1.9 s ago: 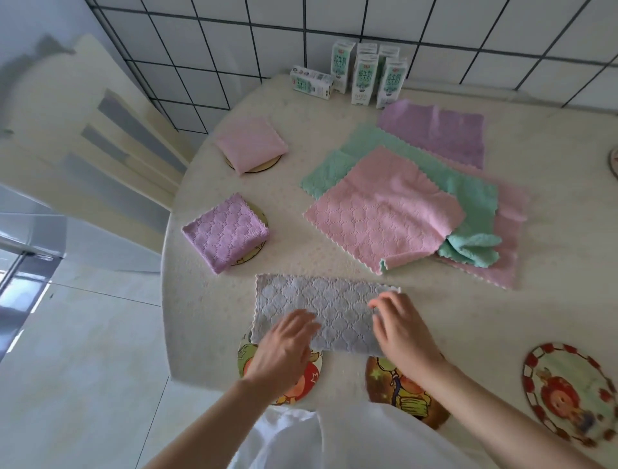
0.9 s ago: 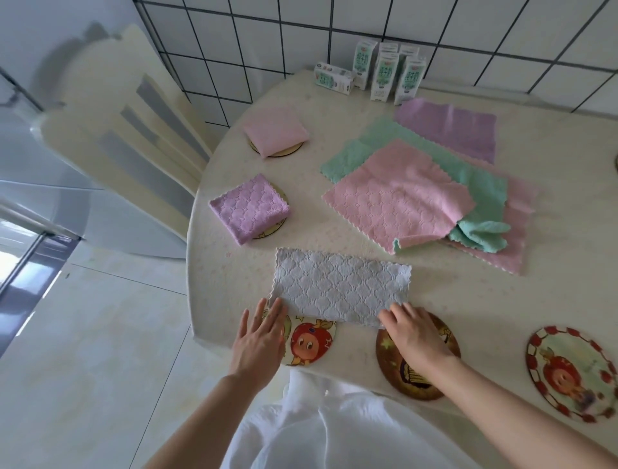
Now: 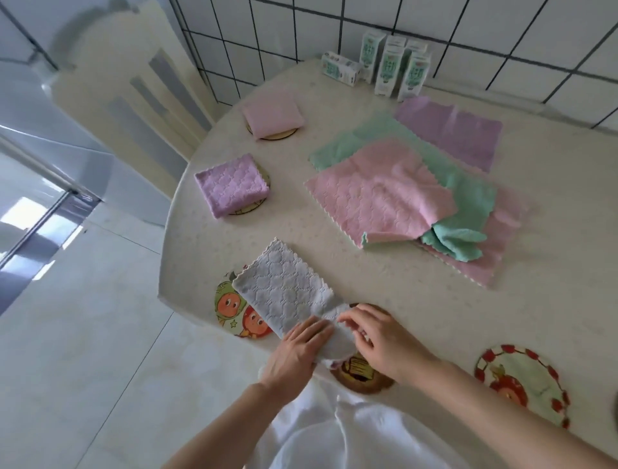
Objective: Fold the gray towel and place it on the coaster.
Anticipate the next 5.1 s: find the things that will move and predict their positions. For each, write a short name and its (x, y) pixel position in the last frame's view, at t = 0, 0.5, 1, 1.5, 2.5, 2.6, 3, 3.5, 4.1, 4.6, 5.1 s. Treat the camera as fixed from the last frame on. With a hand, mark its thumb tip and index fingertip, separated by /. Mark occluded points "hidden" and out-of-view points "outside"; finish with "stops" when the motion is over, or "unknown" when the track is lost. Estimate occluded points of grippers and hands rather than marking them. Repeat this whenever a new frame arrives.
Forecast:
gray towel: (304, 305) (303, 311) (286, 291) (285, 292) (288, 292) (288, 292) (286, 293) (253, 302) (254, 303) (236, 298) (236, 298)
left hand: (323, 353)/(334, 324) (320, 352)/(319, 320) (262, 294)/(267, 293) (246, 285)/(247, 291) (254, 301)/(249, 280) (249, 296)/(245, 282) (243, 286)/(246, 279) (213, 285)/(211, 276) (208, 276)/(215, 267) (302, 247)/(313, 236) (360, 242)/(370, 220)
right hand: (355, 331)/(336, 318) (362, 298)/(315, 299) (306, 277)/(320, 282) (284, 254)/(295, 255) (314, 283)/(323, 274) (317, 284)/(324, 276) (308, 283)/(317, 284) (281, 309)/(283, 309) (305, 303)/(307, 304) (370, 244)/(374, 233) (380, 223)/(379, 223)

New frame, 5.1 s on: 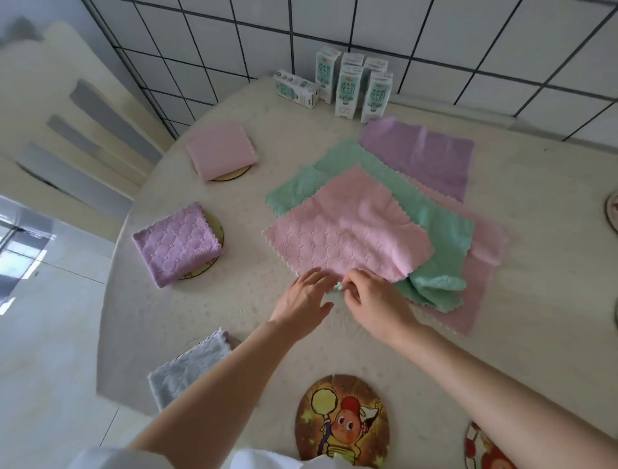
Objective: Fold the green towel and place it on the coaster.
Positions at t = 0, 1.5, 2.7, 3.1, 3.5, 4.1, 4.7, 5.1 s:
green and pink two-sided towel: (348, 228) (366, 370) (375, 379) (371, 373) (368, 369) stops
left hand: (329, 303)/(338, 276) (305, 464)/(310, 446) (303, 367)/(304, 363) (297, 352)/(296, 352) (293, 344)/(289, 348) (384, 434)/(387, 402) (328, 462)/(324, 418) (320, 462)/(314, 419)
right hand: (348, 288)/(347, 287) (473, 430)/(449, 428) (449, 359)/(459, 375) (442, 345)/(442, 350) (436, 337)/(447, 354) (423, 413)/(408, 388) (472, 444)/(442, 417) (475, 446)/(442, 420)

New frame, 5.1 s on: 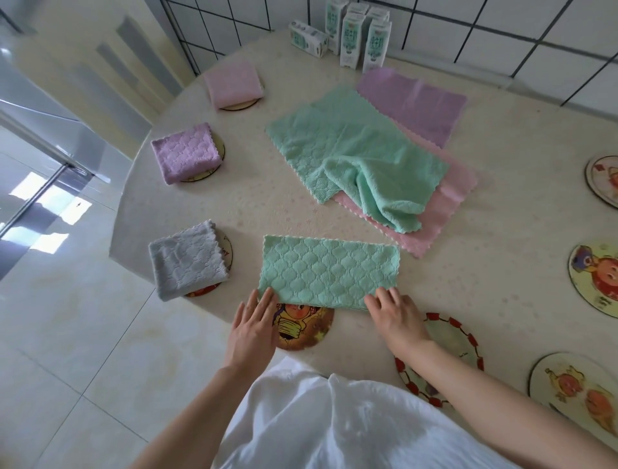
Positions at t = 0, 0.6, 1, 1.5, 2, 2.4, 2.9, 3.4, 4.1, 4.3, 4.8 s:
green and pink two-sided towel: (330, 272) (333, 271) (309, 279) (307, 308) (297, 293) (297, 289) (294, 283) (294, 283) (294, 283) (292, 286) (297, 305)
left hand: (272, 330)/(273, 298) (266, 288)/(273, 278) (290, 310)/(308, 271) (293, 347)/(314, 323) (282, 304)/(286, 313) (274, 293)/(273, 300) (255, 269)/(255, 269) (247, 277)/(253, 270) (261, 279)/(262, 274) (262, 281)/(257, 277) (272, 316)/(277, 293)
right hand: (404, 338)/(380, 314) (398, 309)/(380, 306) (352, 325)/(332, 320) (368, 316)/(327, 310) (328, 292)/(338, 298) (312, 265)/(320, 263) (304, 245)/(308, 245) (303, 246)/(314, 245) (324, 286)/(336, 277) (327, 291)/(332, 287) (335, 314)/(335, 302)

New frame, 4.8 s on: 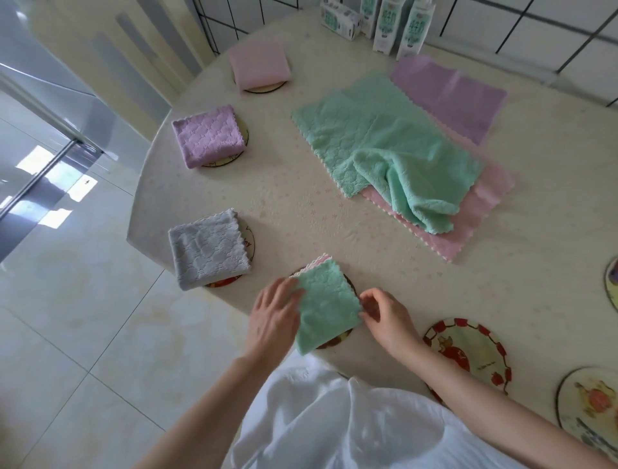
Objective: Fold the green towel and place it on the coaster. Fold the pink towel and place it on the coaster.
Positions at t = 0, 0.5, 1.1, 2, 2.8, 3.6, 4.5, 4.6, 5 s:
green and pink two-sided towel: (399, 162) (399, 162) (399, 162) (402, 153) (421, 218) (564, 343) (451, 323) (450, 312) (449, 306)
left hand: (296, 312)/(302, 289) (312, 341)/(317, 301) (343, 220)/(347, 216) (396, 193)/(404, 159) (430, 202)/(433, 199) (479, 338)/(520, 337) (393, 250)/(394, 250) (394, 241)/(396, 243) (394, 253)/(396, 234)
right hand: (360, 314)/(361, 302) (356, 315)/(357, 295) (422, 233)/(418, 226) (449, 156)/(445, 145) (457, 200)/(463, 184) outside (540, 259)/(540, 258) (540, 247)/(538, 248) (541, 264)/(528, 261)

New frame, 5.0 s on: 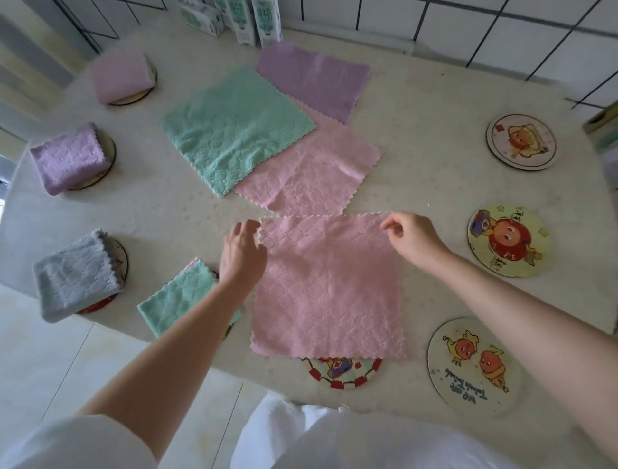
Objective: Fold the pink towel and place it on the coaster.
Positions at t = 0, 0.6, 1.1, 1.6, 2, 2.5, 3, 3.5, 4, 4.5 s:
green and pink two-sided towel: (327, 286) (329, 287) (329, 284) (332, 274) (343, 315) (342, 295) (340, 285) stops
left hand: (258, 245)/(260, 226) (275, 364)/(282, 344) (277, 339)/(276, 333) (265, 330)/(270, 327) (272, 378)/(278, 374) (267, 285)/(266, 279) (265, 266)/(264, 266) (265, 258)/(264, 264) (316, 315)/(320, 296) (307, 357)/(308, 319)
right hand: (395, 231)/(385, 230) (392, 365)/(389, 350) (398, 349)/(390, 340) (413, 322)/(406, 314) (431, 372)/(426, 370) (411, 273)/(408, 268) (401, 251)/(407, 253) (401, 244)/(411, 257) (385, 300)/(378, 281) (413, 337)/(392, 315)

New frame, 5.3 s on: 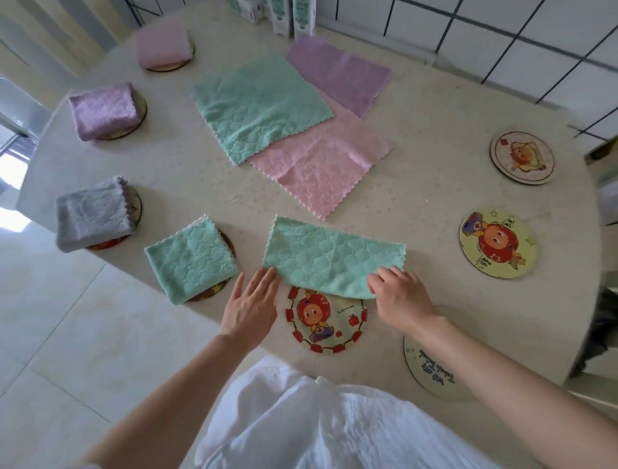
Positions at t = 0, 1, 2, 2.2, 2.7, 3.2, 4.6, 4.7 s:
green and pink two-sided towel: (333, 258) (320, 302) (305, 270) (306, 270) (309, 267) (310, 270) (327, 315) (326, 315)
left hand: (274, 310)/(276, 276) (298, 333)/(311, 317) (274, 265)/(275, 264) (273, 263)/(271, 262) (284, 260)/(281, 235) (288, 277)/(290, 247) (287, 297)/(287, 292) (285, 296)/(286, 292)
right hand: (396, 296)/(380, 296) (377, 309)/(334, 300) (325, 259)/(333, 263) (329, 254)/(334, 256) (327, 255)/(339, 244) (333, 277)/(351, 261) (366, 330)/(371, 322) (365, 328)/(371, 321)

